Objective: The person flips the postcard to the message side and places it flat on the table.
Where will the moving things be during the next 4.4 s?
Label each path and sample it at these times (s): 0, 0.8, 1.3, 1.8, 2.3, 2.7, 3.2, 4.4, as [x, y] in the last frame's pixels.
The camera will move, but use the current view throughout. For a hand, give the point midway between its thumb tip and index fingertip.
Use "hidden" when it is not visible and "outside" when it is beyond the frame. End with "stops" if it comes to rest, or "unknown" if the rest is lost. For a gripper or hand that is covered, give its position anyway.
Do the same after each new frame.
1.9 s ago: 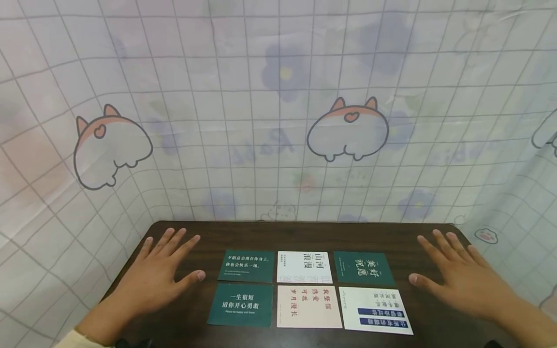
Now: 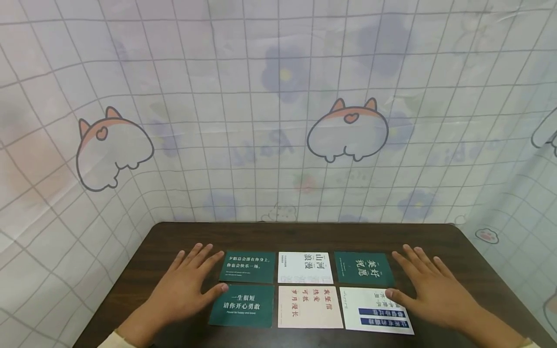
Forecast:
left hand: [227, 265] [236, 271] [240, 274] [245, 277] [248, 279] [251, 280] [253, 281] [260, 285]
right hand: [385, 267] [377, 273] [373, 275] [368, 279] [364, 281] [360, 284] [356, 286] [348, 287]

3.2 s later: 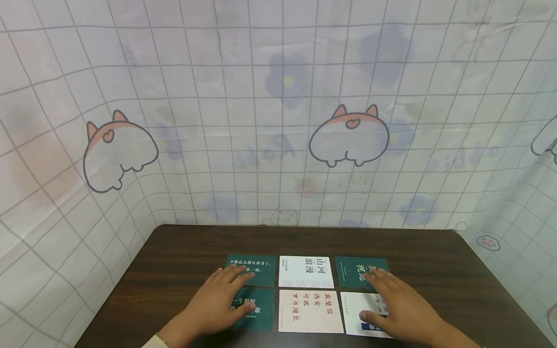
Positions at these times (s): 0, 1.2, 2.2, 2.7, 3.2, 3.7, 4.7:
left hand: [254, 284] [261, 288] [268, 292] [271, 294] unknown
right hand: [357, 290] [349, 292] [341, 296] [338, 298] [334, 299] [332, 299] [328, 301]

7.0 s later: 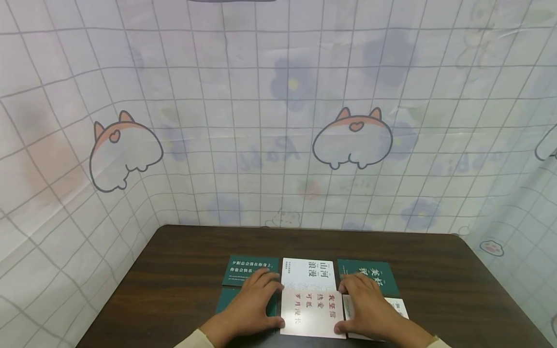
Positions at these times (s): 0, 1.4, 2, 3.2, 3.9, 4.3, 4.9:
left hand: [284, 300] [282, 289] [279, 293] [280, 292] [277, 293] [279, 295] [282, 302]
right hand: [333, 306] [337, 294] [335, 299] [335, 300] [337, 301] [338, 301] [334, 309]

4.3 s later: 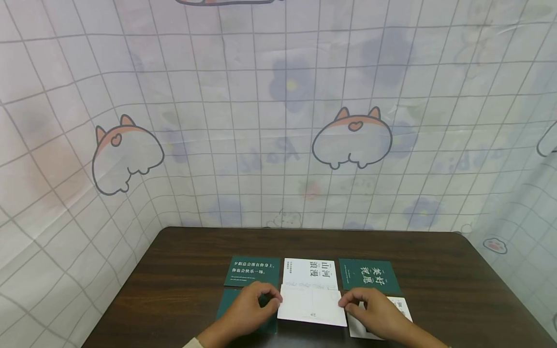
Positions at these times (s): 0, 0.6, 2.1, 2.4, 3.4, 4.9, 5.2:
pink postcard with red text: [312, 304] [311, 310] [312, 316] stops
left hand: [280, 295] [284, 302] [286, 310] [286, 310] [297, 305] [327, 306] [331, 305]
right hand: [339, 301] [336, 309] [334, 316] [334, 316] [348, 307] [373, 309] [376, 309]

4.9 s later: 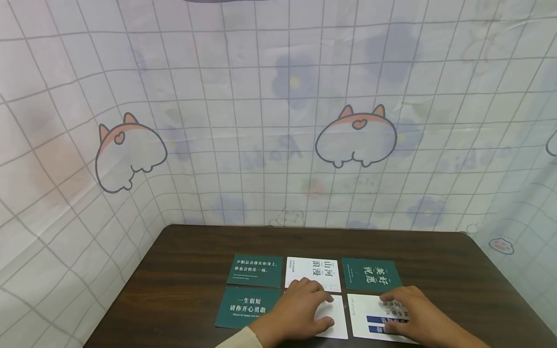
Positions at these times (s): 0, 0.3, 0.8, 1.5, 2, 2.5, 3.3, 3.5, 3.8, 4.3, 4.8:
left hand: [330, 305] [333, 305] [341, 303] [347, 303] [350, 304] [351, 306] [351, 304] [351, 303] [351, 303] [350, 297] [350, 291]
right hand: [376, 309] [380, 309] [387, 307] [398, 307] [399, 310] [399, 310] [399, 310] [400, 310] [399, 308] [400, 302] [405, 298]

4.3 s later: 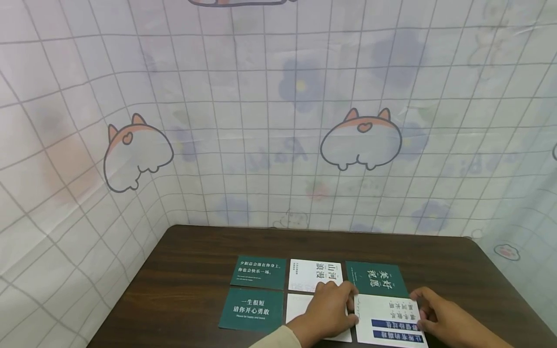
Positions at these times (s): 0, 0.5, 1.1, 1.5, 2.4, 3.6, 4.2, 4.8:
white postcard with blue stripes: [389, 321] [391, 320] [390, 314] [390, 309] [390, 305] [391, 310] [390, 318] [390, 320]
left hand: [354, 300] [354, 294] [351, 294] [351, 295] [353, 293] [356, 301] [357, 311] [358, 315]
right hand: [405, 306] [410, 302] [414, 305] [416, 304] [417, 302] [413, 306] [411, 317] [410, 319]

